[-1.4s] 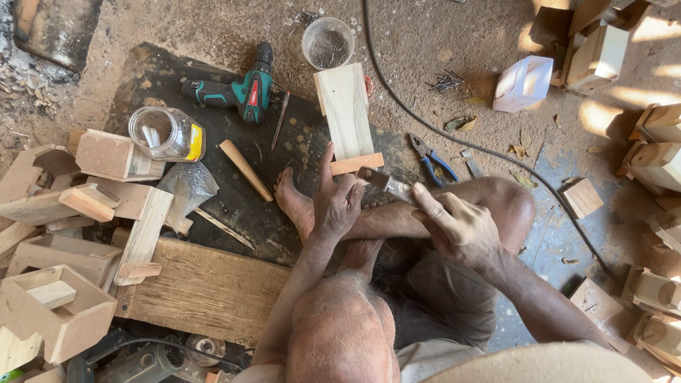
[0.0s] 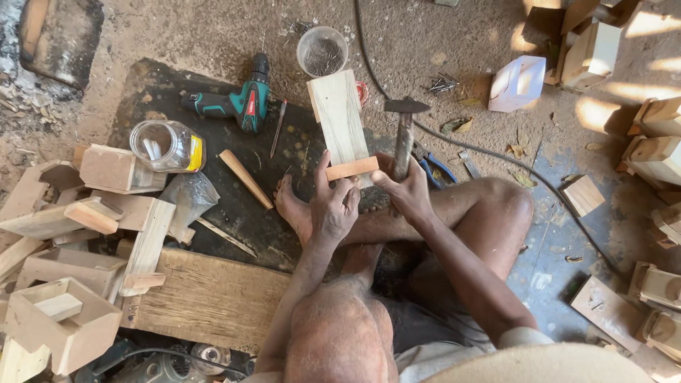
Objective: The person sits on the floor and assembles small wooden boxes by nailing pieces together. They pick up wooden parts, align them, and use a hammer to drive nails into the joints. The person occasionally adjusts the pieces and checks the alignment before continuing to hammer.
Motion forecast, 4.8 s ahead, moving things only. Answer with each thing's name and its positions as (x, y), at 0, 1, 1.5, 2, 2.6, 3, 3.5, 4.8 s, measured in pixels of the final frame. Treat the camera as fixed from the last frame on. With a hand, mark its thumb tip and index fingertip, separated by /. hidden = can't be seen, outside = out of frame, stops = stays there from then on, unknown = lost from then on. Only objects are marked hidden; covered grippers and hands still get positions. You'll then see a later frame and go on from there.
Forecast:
hammer with dark metal head: (403, 136) (397, 133) (415, 171) (390, 194) (415, 197) (421, 203) (382, 199) (408, 215)
left hand: (355, 187)/(350, 183) (354, 149)/(350, 143) (357, 156)/(353, 147) (354, 157)/(351, 147) (356, 156)/(352, 147) (354, 157)/(344, 149) (354, 156)/(351, 145) (355, 159)/(351, 150)
right hand: (373, 176)/(384, 157) (364, 170)/(374, 157) (406, 200)/(425, 165) (405, 226)/(404, 190) (420, 230)/(432, 194) (423, 228)/(433, 201) (411, 228)/(399, 200) (415, 231)/(423, 207)

